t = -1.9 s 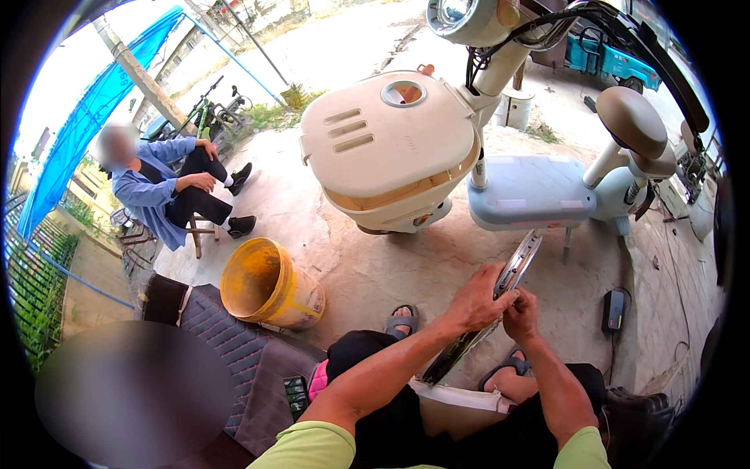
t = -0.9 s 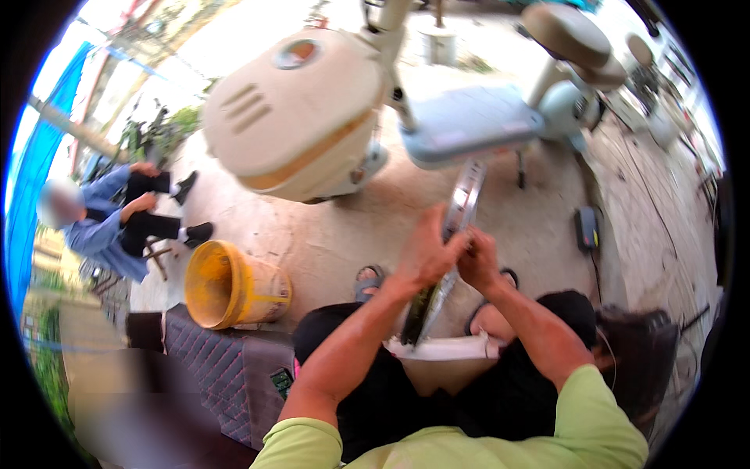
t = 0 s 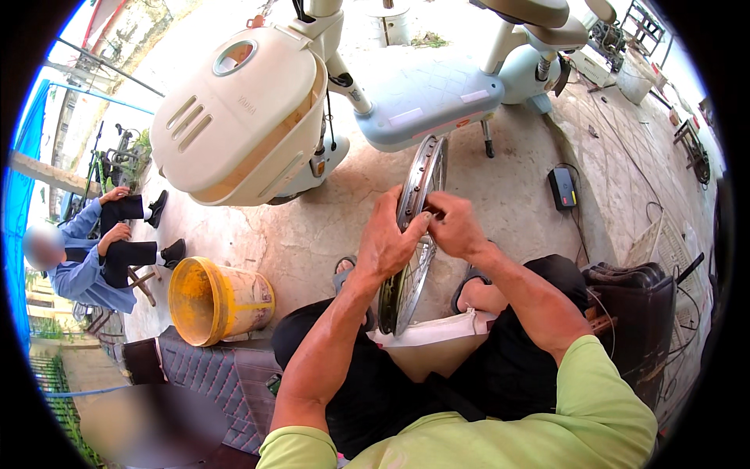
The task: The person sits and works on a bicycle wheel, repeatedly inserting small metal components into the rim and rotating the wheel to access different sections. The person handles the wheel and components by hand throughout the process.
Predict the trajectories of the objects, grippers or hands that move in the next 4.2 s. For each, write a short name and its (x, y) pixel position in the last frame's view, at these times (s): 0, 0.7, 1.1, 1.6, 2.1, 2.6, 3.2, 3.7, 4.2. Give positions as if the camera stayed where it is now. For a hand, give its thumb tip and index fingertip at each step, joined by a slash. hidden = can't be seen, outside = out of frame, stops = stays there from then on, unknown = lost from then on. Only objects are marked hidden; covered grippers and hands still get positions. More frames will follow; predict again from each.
small metal spoke wrench: hidden hidden hidden (433, 237) (436, 228) (438, 220) (446, 199) (445, 203) (447, 238)
left hand: (424, 218)/(405, 189) (426, 221)/(407, 191) (429, 225)/(410, 193) (427, 221)/(406, 192) (425, 217)/(404, 187) (428, 222)/(407, 189) (428, 230)/(410, 198) (428, 233)/(411, 201) (434, 235)/(417, 197)
right hand: (425, 210)/(423, 202) (425, 198)/(422, 195) (427, 210)/(419, 202) (421, 235)/(417, 227) (420, 211)/(412, 205) (424, 215)/(417, 206) (430, 198)/(424, 192) (434, 199)/(434, 199) (432, 239)/(430, 231)

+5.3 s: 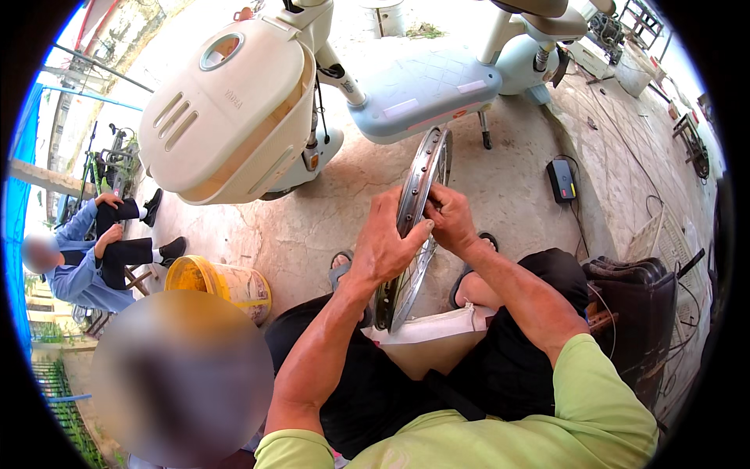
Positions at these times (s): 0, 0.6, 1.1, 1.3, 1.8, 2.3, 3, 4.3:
right hand: (420, 200)/(416, 197) (427, 182)/(424, 179) (427, 183)/(427, 183) (429, 199)/(427, 198) (438, 205)/(434, 199) (444, 188)/(436, 182) (438, 189)/(430, 177) (445, 175)/(441, 174)

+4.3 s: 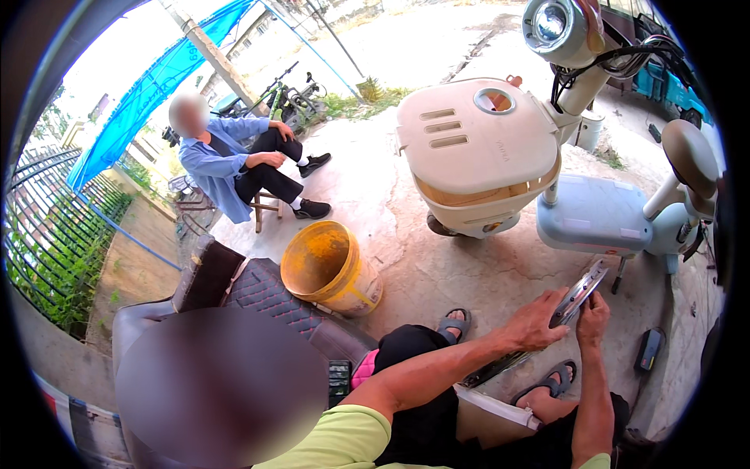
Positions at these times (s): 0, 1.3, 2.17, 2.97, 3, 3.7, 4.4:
silver spoked bicycle wheel: (548, 326) (564, 323) (560, 317) (556, 319) stops
right hand: (585, 295)/(582, 293) (569, 299)/(568, 297) (579, 296)/(581, 291) (581, 288)/(574, 291) (581, 289)/(575, 291) (567, 310)/(565, 305) (575, 302)/(575, 297)

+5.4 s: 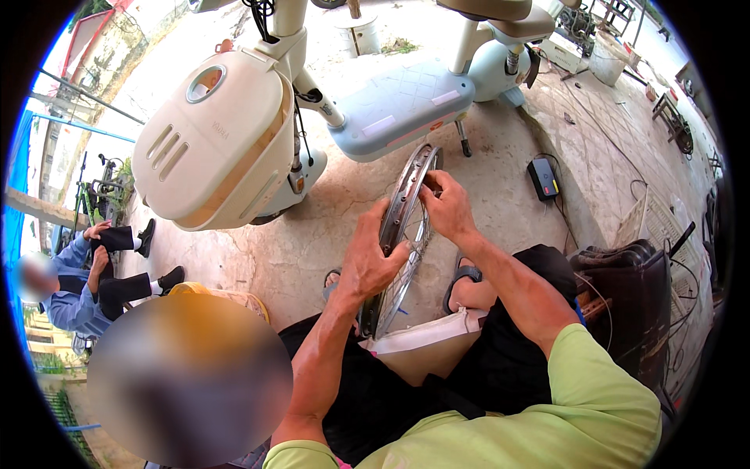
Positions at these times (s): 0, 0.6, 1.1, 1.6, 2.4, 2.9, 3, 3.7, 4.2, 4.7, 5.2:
right hand: (419, 185)/(420, 181) (412, 205)/(411, 201) (417, 221)/(414, 215) (420, 192)/(416, 191) (416, 194)/(416, 198) (430, 180)/(426, 179) stops

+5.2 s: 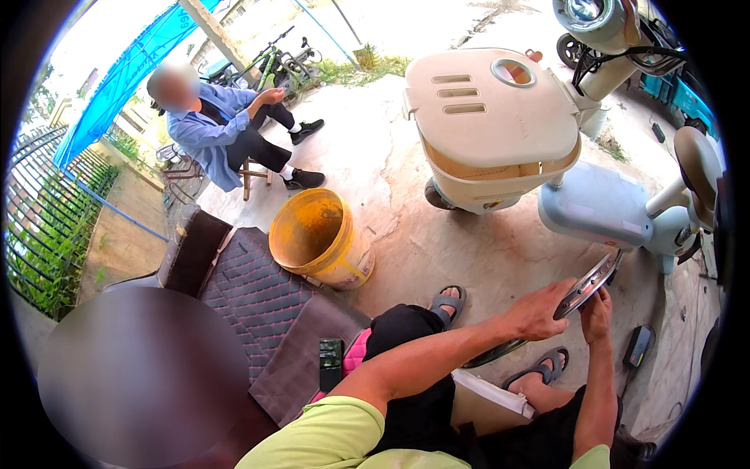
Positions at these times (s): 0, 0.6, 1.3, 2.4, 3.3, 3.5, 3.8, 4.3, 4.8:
right hand: (593, 286)/(588, 282) (580, 291)/(574, 294) (579, 292)/(575, 287) (587, 284)/(583, 282) (587, 290)/(582, 288) (577, 299)/(575, 291) (578, 298)/(577, 291) (585, 286)/(579, 283) (583, 288)/(581, 281)

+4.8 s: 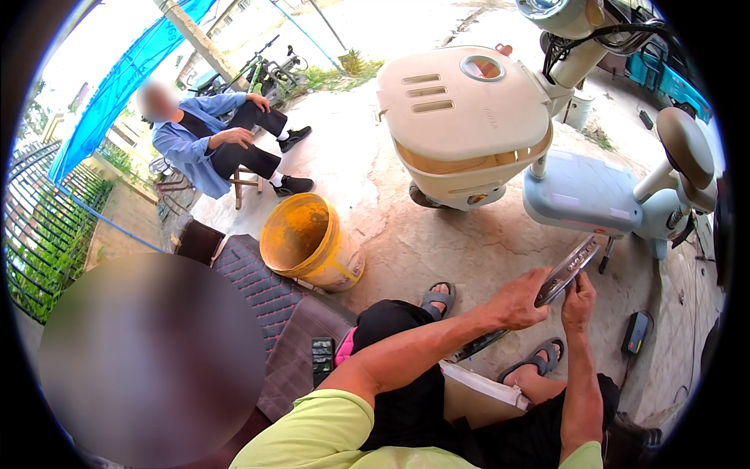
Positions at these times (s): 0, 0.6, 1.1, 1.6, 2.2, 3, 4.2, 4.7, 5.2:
small metal spoke wrench: hidden hidden (556, 299) (564, 287) (566, 288) (569, 290) hidden hidden hidden
right hand: (570, 276)/(567, 269) (566, 282)/(562, 276) (548, 296)/(550, 285) (554, 278)/(550, 271) (553, 282)/(553, 271) (562, 282)/(562, 276) (578, 269)/(578, 266) (577, 268)/(575, 269) (569, 279)/(567, 274)

